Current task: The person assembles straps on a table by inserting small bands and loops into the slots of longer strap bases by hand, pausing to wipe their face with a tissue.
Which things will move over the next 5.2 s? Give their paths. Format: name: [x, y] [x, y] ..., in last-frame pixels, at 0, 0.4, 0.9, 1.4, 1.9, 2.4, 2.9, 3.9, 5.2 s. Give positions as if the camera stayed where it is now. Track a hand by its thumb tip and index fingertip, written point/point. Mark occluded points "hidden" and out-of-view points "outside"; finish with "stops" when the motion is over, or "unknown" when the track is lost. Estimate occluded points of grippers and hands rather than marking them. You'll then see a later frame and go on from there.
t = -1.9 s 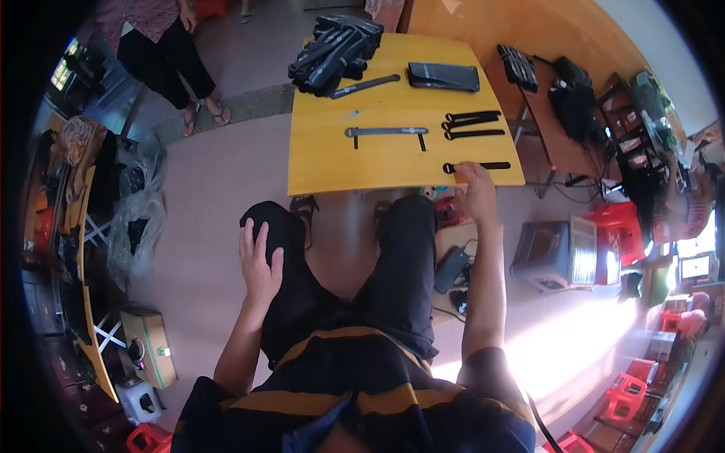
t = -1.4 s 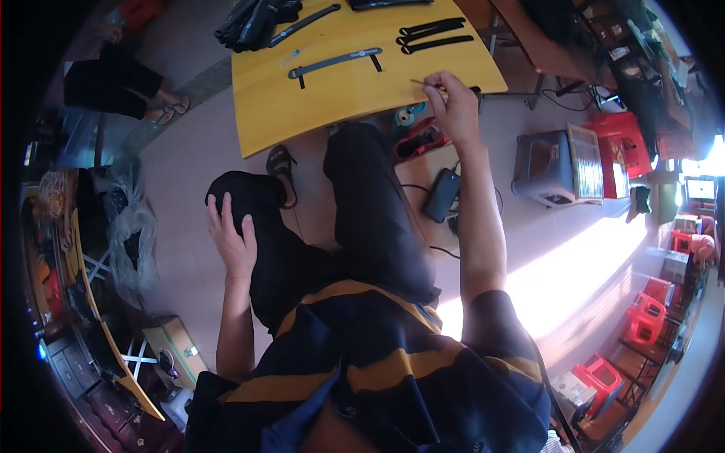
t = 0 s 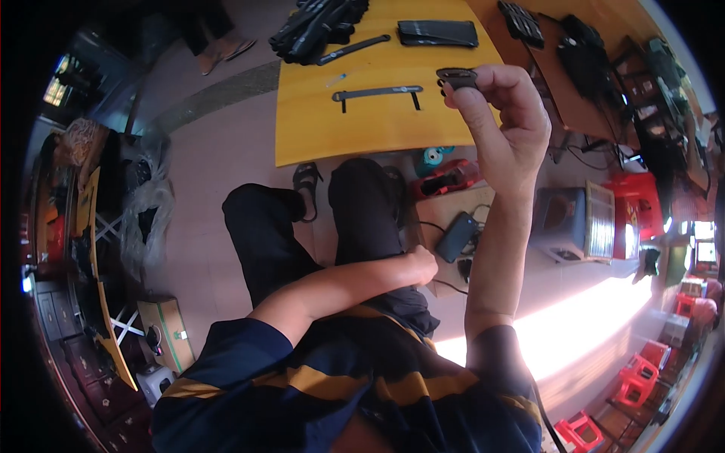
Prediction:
grey hook-and-loop strap with logo and black back: [458, 78] [400, 23] [343, 38] [326, 88] [369, 92] [374, 92] [374, 96] [374, 97] [367, 89]
left hand: [418, 277]/[418, 273] [447, 192]/[440, 194] [433, 187]/[427, 188] [312, 99]/[311, 95] [327, 99]/[324, 105] stops
right hand: [457, 92]/[466, 79] [397, 35]/[406, 22] [352, 38]/[354, 32] [326, 89]/[325, 85] [405, 92]/[406, 88] [418, 82]/[418, 81] [422, 91]/[423, 91] [423, 91]/[423, 92] [398, 71]/[398, 72]

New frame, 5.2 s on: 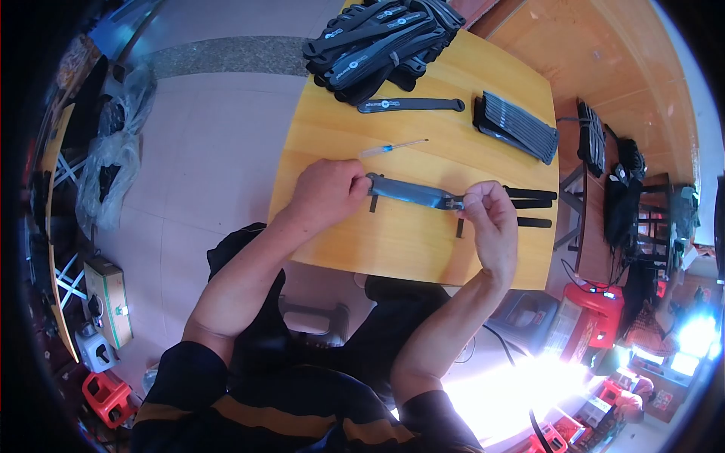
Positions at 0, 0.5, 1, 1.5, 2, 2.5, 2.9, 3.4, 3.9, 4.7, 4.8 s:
grey hook-and-loop strap with logo and black back: [417, 196] [393, 219] [251, 141] [260, 167] [336, 198] [411, 200] [423, 197] stops
left hand: [362, 180]/[355, 183] [363, 175]/[356, 181] [219, 116]/[230, 132] [206, 122]/[215, 142] [289, 142]/[299, 166] [353, 161]/[348, 172] [366, 181]/[355, 189] stops
right hand: [468, 194]/[467, 194] [416, 211]/[425, 201] [383, 211]/[398, 179] [412, 235]/[451, 201] [436, 209]/[457, 181] [448, 230]/[443, 228] [471, 204]/[467, 207] [466, 204]/[463, 209] stops

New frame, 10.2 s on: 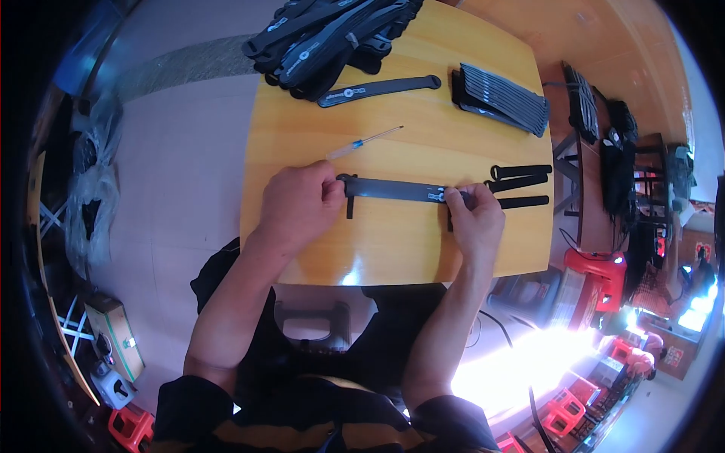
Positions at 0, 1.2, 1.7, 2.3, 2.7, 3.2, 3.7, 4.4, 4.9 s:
grey hook-and-loop strap with logo and black back: [520, 202] [520, 202] [520, 202] [520, 202] [520, 202] [520, 202] [520, 202] [520, 202] [496, 263]
left hand: [337, 186]/[326, 190] [334, 188]/[324, 188] [401, 266]/[417, 215] [362, 259]/[361, 193] [356, 256]/[353, 191] [354, 255]/[350, 191] [349, 245]/[350, 189] [343, 268]/[345, 215] [346, 324]/[350, 293]
right hand: [450, 189]/[457, 197] [450, 190]/[470, 197] [441, 187]/[454, 190] [444, 181]/[450, 183] [383, 218]/[393, 194] [413, 235]/[454, 203] [360, 237]/[391, 192] [477, 234]/[500, 210] [463, 289]/[471, 268]

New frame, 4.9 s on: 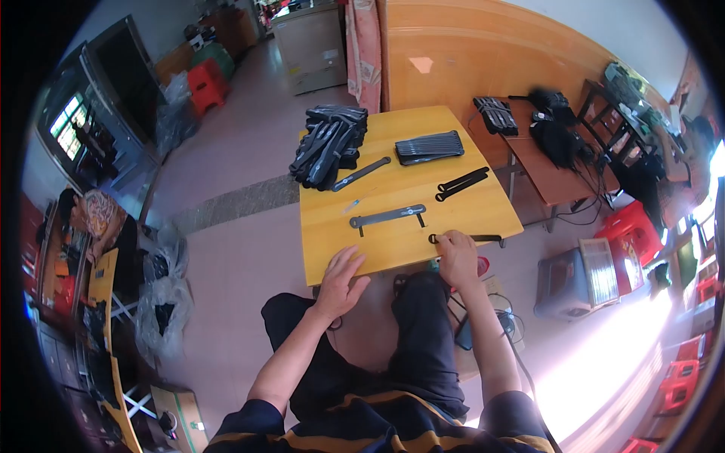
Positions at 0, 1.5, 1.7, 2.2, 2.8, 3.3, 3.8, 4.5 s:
grey hook-and-loop strap with logo and black back: [469, 238] [385, 205] [383, 202] [390, 222] stops
left hand: [366, 279]/[362, 256] [345, 206]/[348, 210] [342, 204]/[345, 209] [348, 223]/[346, 229] stops
right hand: [445, 256]/[440, 238] [404, 191]/[406, 187] [404, 182]/[406, 178] [418, 203]/[419, 204] [422, 204]/[424, 207] stops

